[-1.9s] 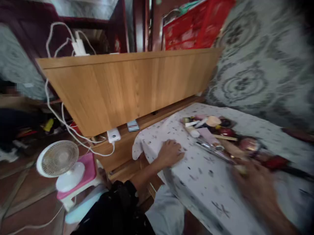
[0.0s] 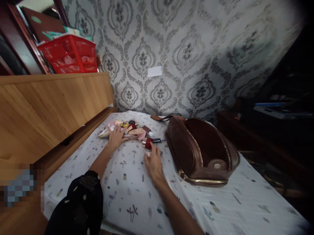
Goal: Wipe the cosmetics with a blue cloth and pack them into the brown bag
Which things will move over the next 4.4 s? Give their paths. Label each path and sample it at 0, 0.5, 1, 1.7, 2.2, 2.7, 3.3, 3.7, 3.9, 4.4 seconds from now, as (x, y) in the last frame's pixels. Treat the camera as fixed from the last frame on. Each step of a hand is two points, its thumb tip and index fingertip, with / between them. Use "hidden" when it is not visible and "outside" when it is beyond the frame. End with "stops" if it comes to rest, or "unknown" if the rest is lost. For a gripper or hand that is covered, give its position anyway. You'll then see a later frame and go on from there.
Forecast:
round red jar with gold lid: (133, 127) (133, 127) (133, 125) (130, 127) (143, 154) (144, 155) (144, 154) (142, 155) (141, 155) (138, 155)
red jar with rose-gold lid: (148, 143) (149, 134) (155, 132) (155, 135) stops
blue cloth: hidden hidden hidden hidden hidden hidden hidden hidden (119, 132) (124, 148)
shiny silver-pink tube: (130, 137) (130, 134) (130, 140) (130, 140) (132, 141) (126, 137) (134, 142) stops
left hand: (128, 136)/(127, 127) (127, 135)/(124, 127) (131, 126)/(131, 122) (129, 125)/(129, 122) (128, 141)/(129, 141) (119, 132)/(122, 127) (118, 135)/(120, 135) (122, 134)/(120, 130) (119, 129)/(119, 129) (118, 136)/(121, 135)
right hand: (147, 153)/(150, 141) (148, 138)/(149, 130) (150, 133)/(159, 127) (150, 135)/(157, 130) (133, 151)/(137, 147) (134, 151)/(137, 148) (136, 150)/(139, 147) (138, 148)/(138, 147) (140, 147)/(138, 147) (130, 160)/(134, 147)

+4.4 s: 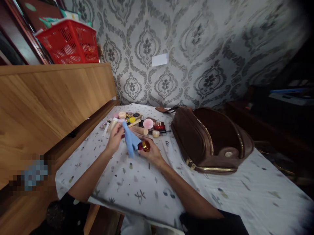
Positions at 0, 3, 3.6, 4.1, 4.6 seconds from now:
round red jar with gold lid: (144, 146) (147, 153) (144, 154) (141, 153) (139, 153)
blue cloth: (130, 139) (143, 148) (142, 148) (142, 148) (136, 144)
left hand: (125, 127)/(127, 127) (145, 153)/(143, 143) (143, 150)/(143, 144) (143, 153)/(142, 144) (137, 145)/(138, 145)
right hand: (137, 150)/(141, 138) (139, 155)/(143, 155) (137, 157)/(142, 154) unknown

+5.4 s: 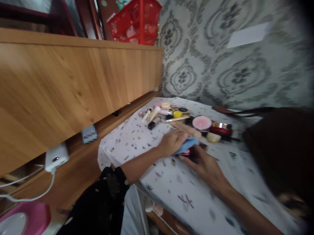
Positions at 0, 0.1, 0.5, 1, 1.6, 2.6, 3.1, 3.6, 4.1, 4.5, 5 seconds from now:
round red jar with gold lid: (189, 152) (190, 152) (190, 151) (190, 147) (189, 151) (203, 150) (201, 145) (197, 148) (204, 146) stops
blue cloth: (187, 145) (185, 146) (186, 144) (183, 138) (181, 140) (196, 147) (189, 146) (184, 147) (193, 147) (189, 149) (185, 152)
left hand: (186, 135)/(192, 139) (188, 136)/(193, 141) (188, 136)/(187, 144) (184, 131)/(186, 134) (181, 128)/(179, 137) (201, 148)/(207, 138) (194, 140)/(191, 141) (191, 132)/(186, 142) (205, 159)/(202, 136) (204, 157)/(195, 142) (201, 155)/(192, 148)
right hand: (180, 153)/(184, 149) (181, 155)/(184, 147) (183, 155)/(186, 143) (188, 153)/(192, 141) (190, 151)/(189, 141) (203, 143)/(194, 145) (197, 145)/(193, 137) (198, 150)/(196, 136) (204, 146)/(202, 140) (207, 145)/(199, 144) (206, 147)/(206, 141)

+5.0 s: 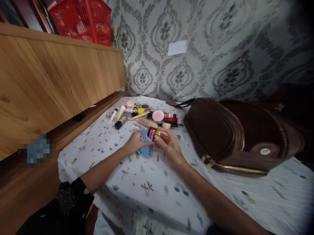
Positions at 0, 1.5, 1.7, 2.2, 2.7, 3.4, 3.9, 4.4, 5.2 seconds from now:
round red jar with gold lid: (155, 134) (154, 142) (151, 143) (156, 134) (239, 121) (302, 122) hidden hidden hidden
blue cloth: (145, 143) (146, 141) (142, 140) (144, 148) (191, 149) (204, 138) (213, 133) (208, 139) (170, 132)
left hand: (155, 143)/(150, 138) (150, 132)/(150, 137) (148, 129)/(146, 138) (155, 128)/(154, 132) (205, 127)/(204, 124) (209, 130)/(223, 126) (212, 131)/(226, 126) (204, 134)/(227, 117) (166, 130)/(170, 127)
right hand: (155, 135)/(157, 130) (147, 144)/(149, 136) (146, 147)/(147, 136) (151, 140)/(156, 126) (220, 131)/(236, 108) (283, 124)/(285, 112) unknown

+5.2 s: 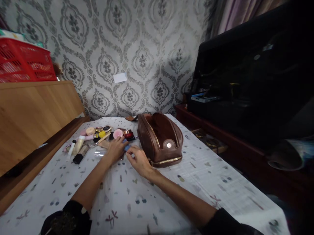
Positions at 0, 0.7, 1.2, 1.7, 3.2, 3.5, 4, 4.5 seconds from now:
red jar with rose-gold lid: (129, 134) (129, 134) (129, 134) (131, 136) (131, 143) (132, 154) (120, 165) (121, 169)
blue cloth: (127, 148) (108, 128) (79, 142) (128, 134) (130, 139) (125, 147) (112, 159) (107, 163)
beige cosmetic tube: (104, 144) (95, 144) (89, 144) (82, 146) stops
left hand: (123, 147)/(127, 144) (105, 128)/(105, 126) (75, 139)/(74, 136) (128, 131)/(129, 127) (129, 133)/(130, 134) (127, 142)/(128, 144) (114, 152)/(119, 153) (107, 150)/(108, 161)
right hand: (127, 154)/(127, 158) (132, 161)/(131, 164) (131, 161)/(129, 164) (132, 161)/(130, 164) (131, 158)/(136, 143) (128, 161)/(131, 147) (117, 177)/(115, 159) (115, 181)/(116, 164)

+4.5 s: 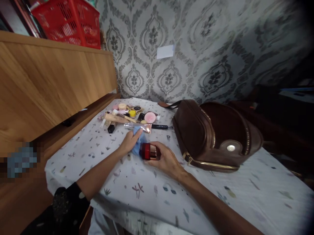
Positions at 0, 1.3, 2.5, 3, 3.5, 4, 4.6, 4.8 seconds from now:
red jar with rose-gold lid: (150, 151) (151, 149) (150, 147) (150, 149) (154, 147) (154, 146) (155, 144) (157, 144)
blue cloth: (139, 141) (141, 146) (138, 145) (139, 149) (142, 148) (144, 150) (144, 144) (145, 144)
left hand: (142, 129)/(140, 139) (149, 138)/(151, 141) (139, 143)/(149, 136) (142, 143)/(145, 141) (145, 149)/(151, 136) (150, 145)/(152, 139) (146, 136)/(149, 134) (146, 135)/(147, 136)
right hand: (145, 161)/(147, 145) (146, 152)/(151, 149) (151, 147)/(149, 141) (152, 148)/(150, 142) (152, 151)/(152, 137) (152, 150)/(153, 139) (153, 151)/(153, 137) (151, 152)/(152, 140)

